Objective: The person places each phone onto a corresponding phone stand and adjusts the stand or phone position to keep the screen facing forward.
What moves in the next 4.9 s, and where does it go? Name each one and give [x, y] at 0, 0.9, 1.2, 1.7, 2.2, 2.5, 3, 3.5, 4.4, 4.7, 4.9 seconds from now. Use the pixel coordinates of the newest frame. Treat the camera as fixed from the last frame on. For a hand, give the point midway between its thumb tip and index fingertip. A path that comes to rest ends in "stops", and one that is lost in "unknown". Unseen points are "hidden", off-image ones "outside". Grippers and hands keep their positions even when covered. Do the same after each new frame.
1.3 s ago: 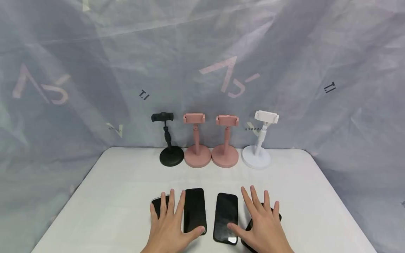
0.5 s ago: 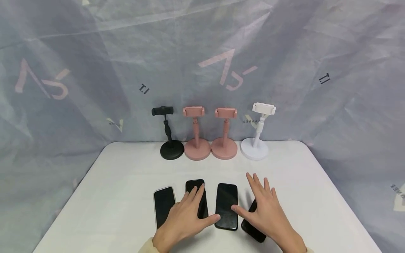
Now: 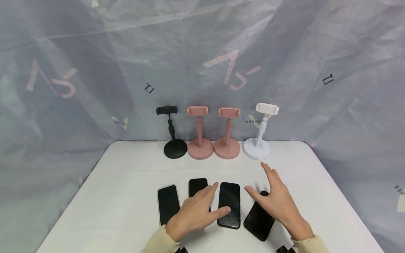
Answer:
left hand: [224, 195] [238, 181] [241, 181] [247, 182] [251, 178] [256, 178] [257, 173] [258, 171] [258, 162] stops
right hand: [254, 175] [257, 160] [261, 156] [262, 156] [261, 154] [260, 155] [259, 155] [262, 148] [265, 126] [262, 126] [263, 124]

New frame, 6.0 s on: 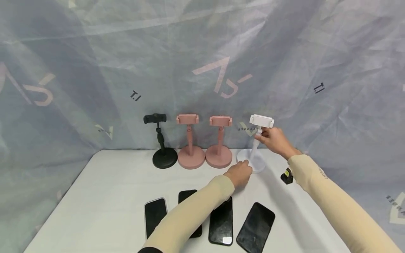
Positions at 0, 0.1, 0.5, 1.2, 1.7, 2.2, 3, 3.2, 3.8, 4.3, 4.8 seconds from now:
white phone stand: [256, 143] [256, 144] [257, 147] [258, 151] [259, 154] [259, 156] [261, 162] [261, 163] [261, 166] stops
left hand: [249, 175] [249, 174] [250, 173] [250, 179] [250, 182] [250, 184] [251, 190] [251, 191] [251, 194] [250, 197] [250, 198]
right hand: [256, 136] [258, 136] [259, 140] [260, 144] [261, 147] [262, 150] [264, 155] [264, 157] [264, 160] [264, 163] [264, 164]

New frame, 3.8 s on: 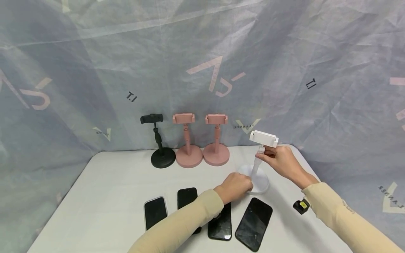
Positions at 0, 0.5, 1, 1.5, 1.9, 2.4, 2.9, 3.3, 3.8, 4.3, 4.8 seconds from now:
left hand: [248, 190] [248, 192] [248, 194] [246, 206] [242, 215] [245, 224] [247, 231] [248, 237] [249, 236] [248, 233] [249, 221]
right hand: [259, 156] [260, 158] [260, 159] [264, 168] [265, 178] [267, 187] [269, 196] [264, 201] [262, 203] [261, 203] [261, 195]

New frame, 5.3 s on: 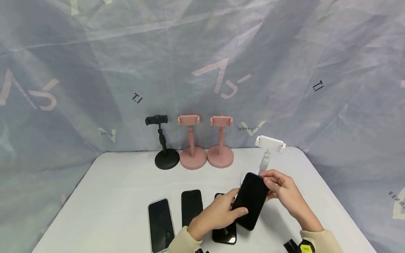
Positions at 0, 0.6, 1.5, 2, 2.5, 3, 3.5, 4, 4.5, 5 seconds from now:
black smartphone: [250, 201] [234, 181] [218, 154] [221, 159] [221, 160] [232, 152] [235, 150] [231, 152] stops
left hand: [247, 200] [229, 182] [213, 160] [216, 163] [216, 165] [222, 175] [224, 170] [220, 169] stops
right hand: [262, 178] [247, 161] [228, 172] [227, 174] [229, 175] [238, 168] [240, 166] [237, 169] stops

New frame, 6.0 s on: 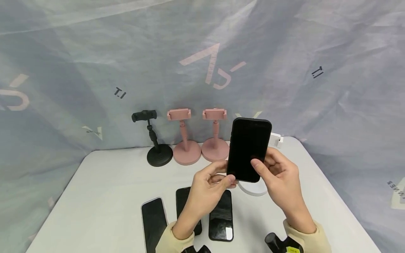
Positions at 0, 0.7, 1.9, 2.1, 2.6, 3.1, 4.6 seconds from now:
white phone stand: [254, 187] [254, 187] [254, 187] [254, 187] [254, 187] [254, 187] [271, 168]
black smartphone: [248, 150] [265, 140] [271, 137] stops
left hand: [235, 171] [244, 156] [259, 134] stops
right hand: [253, 156] [269, 145] [275, 140] [276, 139] [275, 139] [277, 139] [282, 140]

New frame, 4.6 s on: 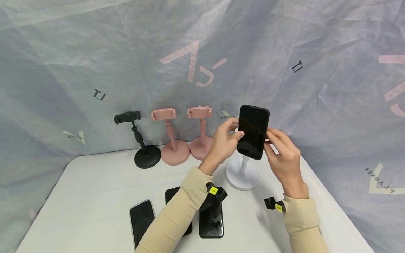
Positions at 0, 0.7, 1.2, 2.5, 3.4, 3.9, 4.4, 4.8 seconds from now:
left hand: [245, 127] [245, 128] [244, 128] [245, 128] [216, 157] [206, 171] [203, 180] [200, 171]
right hand: [265, 134] [266, 138] [269, 141] [267, 138] [266, 139] [269, 141] [257, 170] [220, 174]

